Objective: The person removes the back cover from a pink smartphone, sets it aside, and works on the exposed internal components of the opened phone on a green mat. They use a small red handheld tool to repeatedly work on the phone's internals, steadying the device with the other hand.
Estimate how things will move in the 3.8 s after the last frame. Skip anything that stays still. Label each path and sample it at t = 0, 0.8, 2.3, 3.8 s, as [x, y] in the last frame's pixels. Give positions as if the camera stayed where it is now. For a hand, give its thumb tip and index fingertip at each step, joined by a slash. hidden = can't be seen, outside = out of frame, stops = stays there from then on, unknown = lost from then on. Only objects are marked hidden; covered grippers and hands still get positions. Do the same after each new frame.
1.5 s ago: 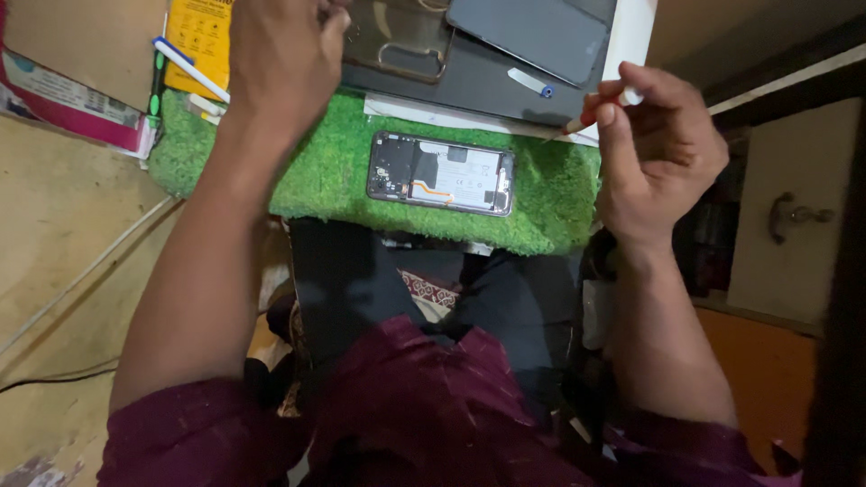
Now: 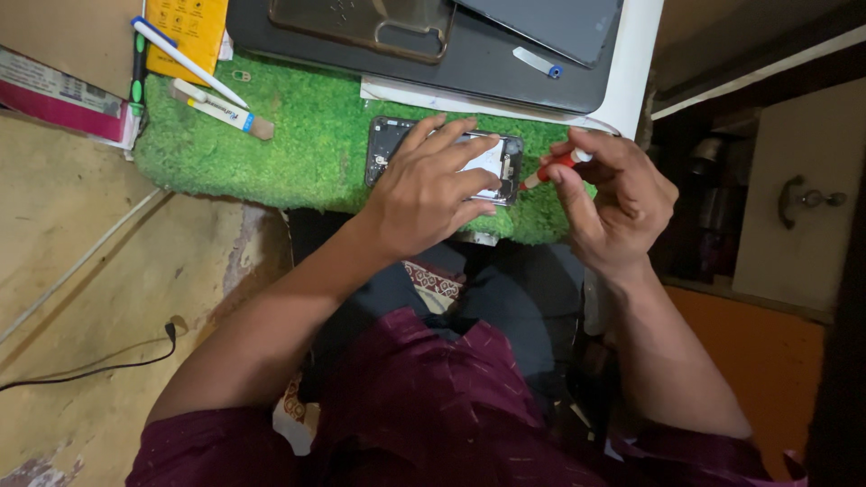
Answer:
small red screwdriver: [552, 169] [544, 179] [523, 190] [518, 187]
left hand: [489, 215]/[490, 186] [490, 213]/[491, 183] [484, 207]/[509, 171] [493, 211]/[512, 182]
right hand: [557, 163]/[574, 130] [530, 188]/[554, 160] [534, 198]/[527, 172] [534, 203]/[534, 178]

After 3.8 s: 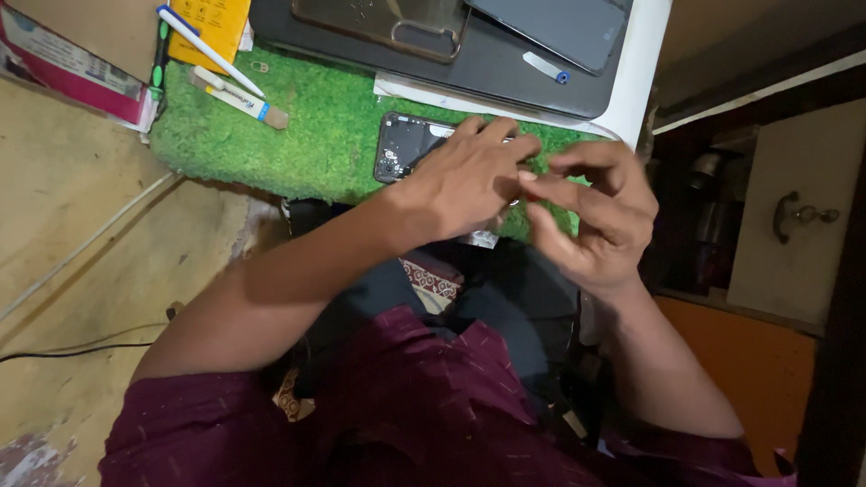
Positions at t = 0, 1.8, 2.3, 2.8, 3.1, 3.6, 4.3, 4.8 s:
small red screwdriver: [522, 187] [594, 139] [492, 116] [493, 124] [485, 141] [477, 139] [485, 147] [477, 148]
opened smartphone with exposed internals: [448, 158] [450, 161] [457, 161] [477, 165] [479, 167] [494, 170] stops
left hand: [496, 212]/[515, 185] [342, 25]/[330, 19] [416, 207]/[408, 113] [439, 212]/[430, 120] [442, 216]/[436, 123] [455, 217]/[449, 130] [461, 186]/[463, 162] [464, 165]/[458, 146]
right hand: [537, 204]/[539, 178] [623, 139]/[635, 108] [502, 111]/[518, 62] [487, 125]/[501, 73] [469, 144]/[481, 102] [480, 144]/[473, 109] [480, 153]/[483, 115] [471, 157]/[466, 126]

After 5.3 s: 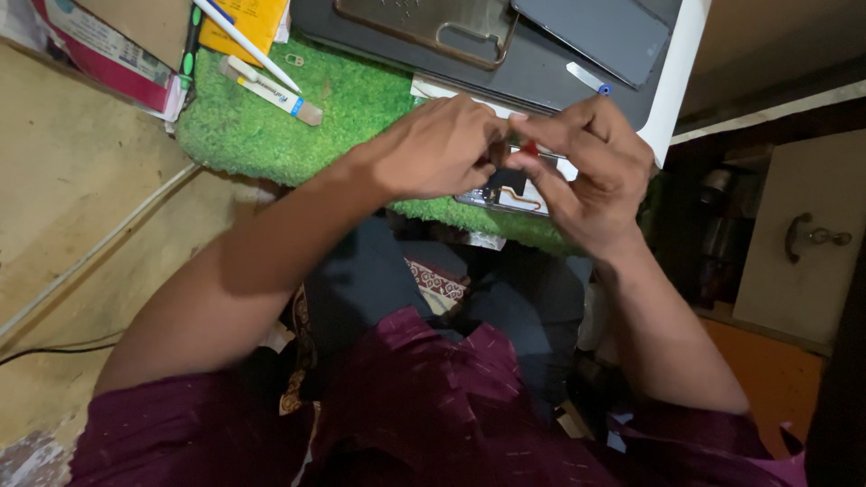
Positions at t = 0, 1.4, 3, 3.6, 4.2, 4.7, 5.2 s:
small red screwdriver: [526, 149] [550, 148] [592, 121] [554, 120] [517, 117] [512, 115] [487, 126]
left hand: [481, 168]/[480, 157] [482, 172]/[485, 161] outside [467, 214]/[463, 120] [467, 215]/[466, 108] [470, 215]/[465, 107] [468, 210]/[458, 118]
right hand: [508, 154]/[517, 113] [548, 143]/[566, 121] [610, 111]/[629, 77] [556, 116]/[572, 82] [524, 113]/[538, 77] [507, 114]/[523, 75] [471, 143]/[473, 104]

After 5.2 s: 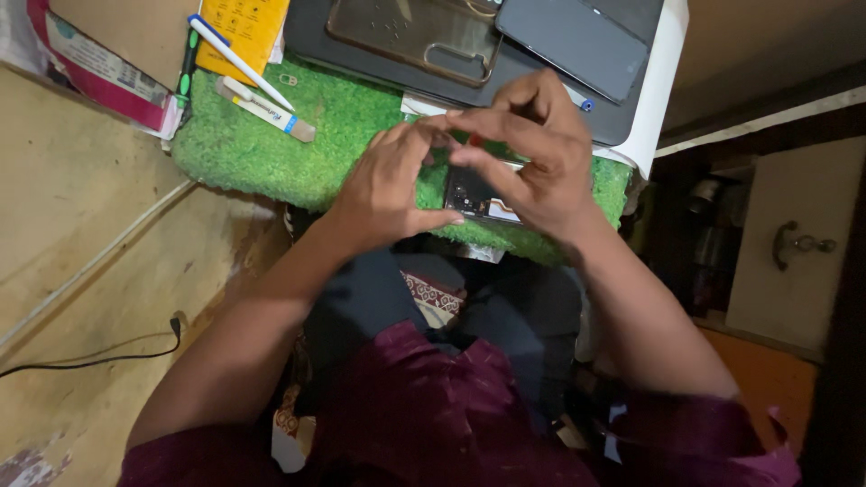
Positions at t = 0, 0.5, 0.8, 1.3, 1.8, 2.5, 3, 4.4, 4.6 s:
small red screwdriver: [475, 141] [471, 136] [474, 127] [479, 121] [479, 124] [481, 121] [477, 115] [573, 90] [572, 91]
left hand: [460, 222]/[448, 133] [460, 220]/[445, 120] [460, 223]/[445, 128] [458, 224]/[450, 142] [452, 163]/[456, 131] [456, 160]/[455, 145] [445, 162]/[438, 141] [450, 139]/[441, 131] [444, 158]/[437, 144]
right hand: [461, 157]/[460, 120] [454, 148]/[458, 109] [484, 126]/[458, 91] [485, 126]/[472, 82] [481, 131]/[474, 92] [461, 121]/[474, 73] [470, 122]/[475, 75] [582, 78]/[598, 43] [580, 82]/[594, 50]

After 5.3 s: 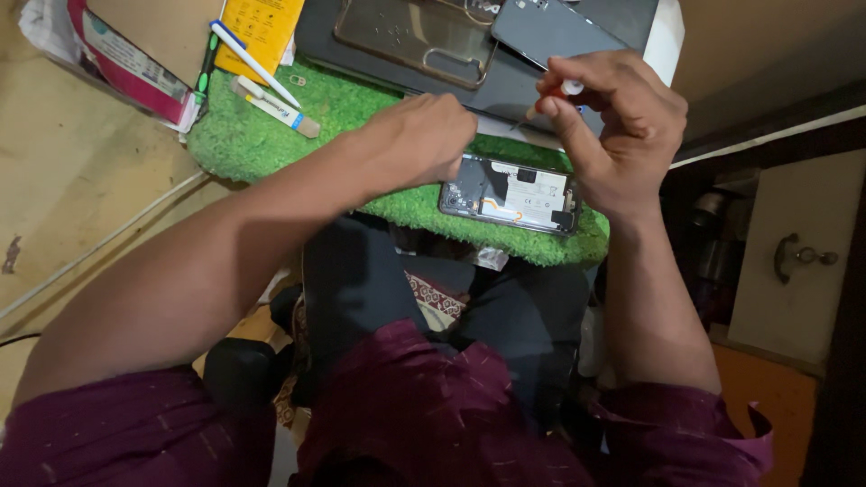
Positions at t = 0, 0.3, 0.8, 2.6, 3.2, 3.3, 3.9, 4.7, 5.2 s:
small red screwdriver: [544, 103] [541, 105] [537, 106] [522, 105] [500, 114] [500, 115] [493, 121] [469, 138] [474, 130]
right hand: [548, 95]/[556, 71] [544, 97]/[552, 65] [543, 99]/[548, 68] [526, 100]/[535, 69] [495, 112]/[504, 79] [495, 112]/[505, 79] [482, 120]/[493, 86] [470, 141]/[464, 104] [471, 136]/[469, 90]

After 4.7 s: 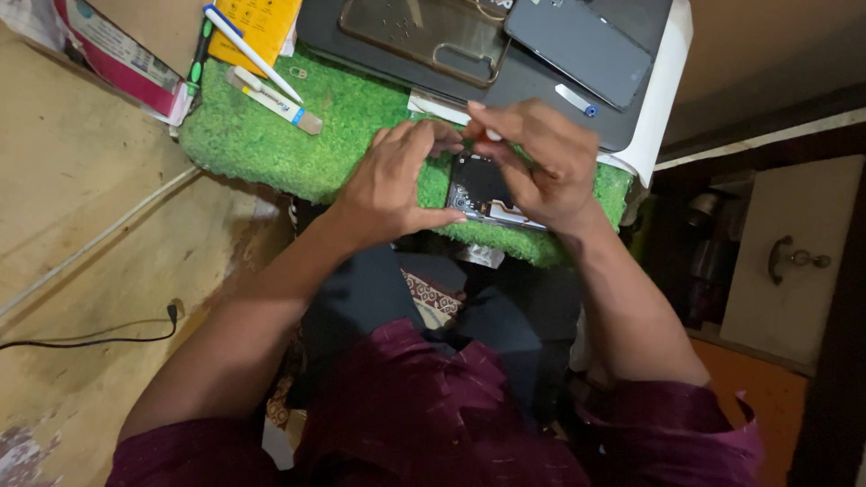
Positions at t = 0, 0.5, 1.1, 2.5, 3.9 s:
small red screwdriver: [478, 138] [483, 130] [486, 133] [496, 130] [533, 104]
left hand: [461, 221]/[451, 143] [466, 170]/[469, 137] [459, 170]/[461, 143] [463, 164]/[465, 142] [462, 160]/[453, 140]
right hand: [477, 141]/[475, 103] [479, 135]/[480, 88] [485, 150]/[485, 102] [479, 132]/[498, 89] [536, 99]/[558, 68]

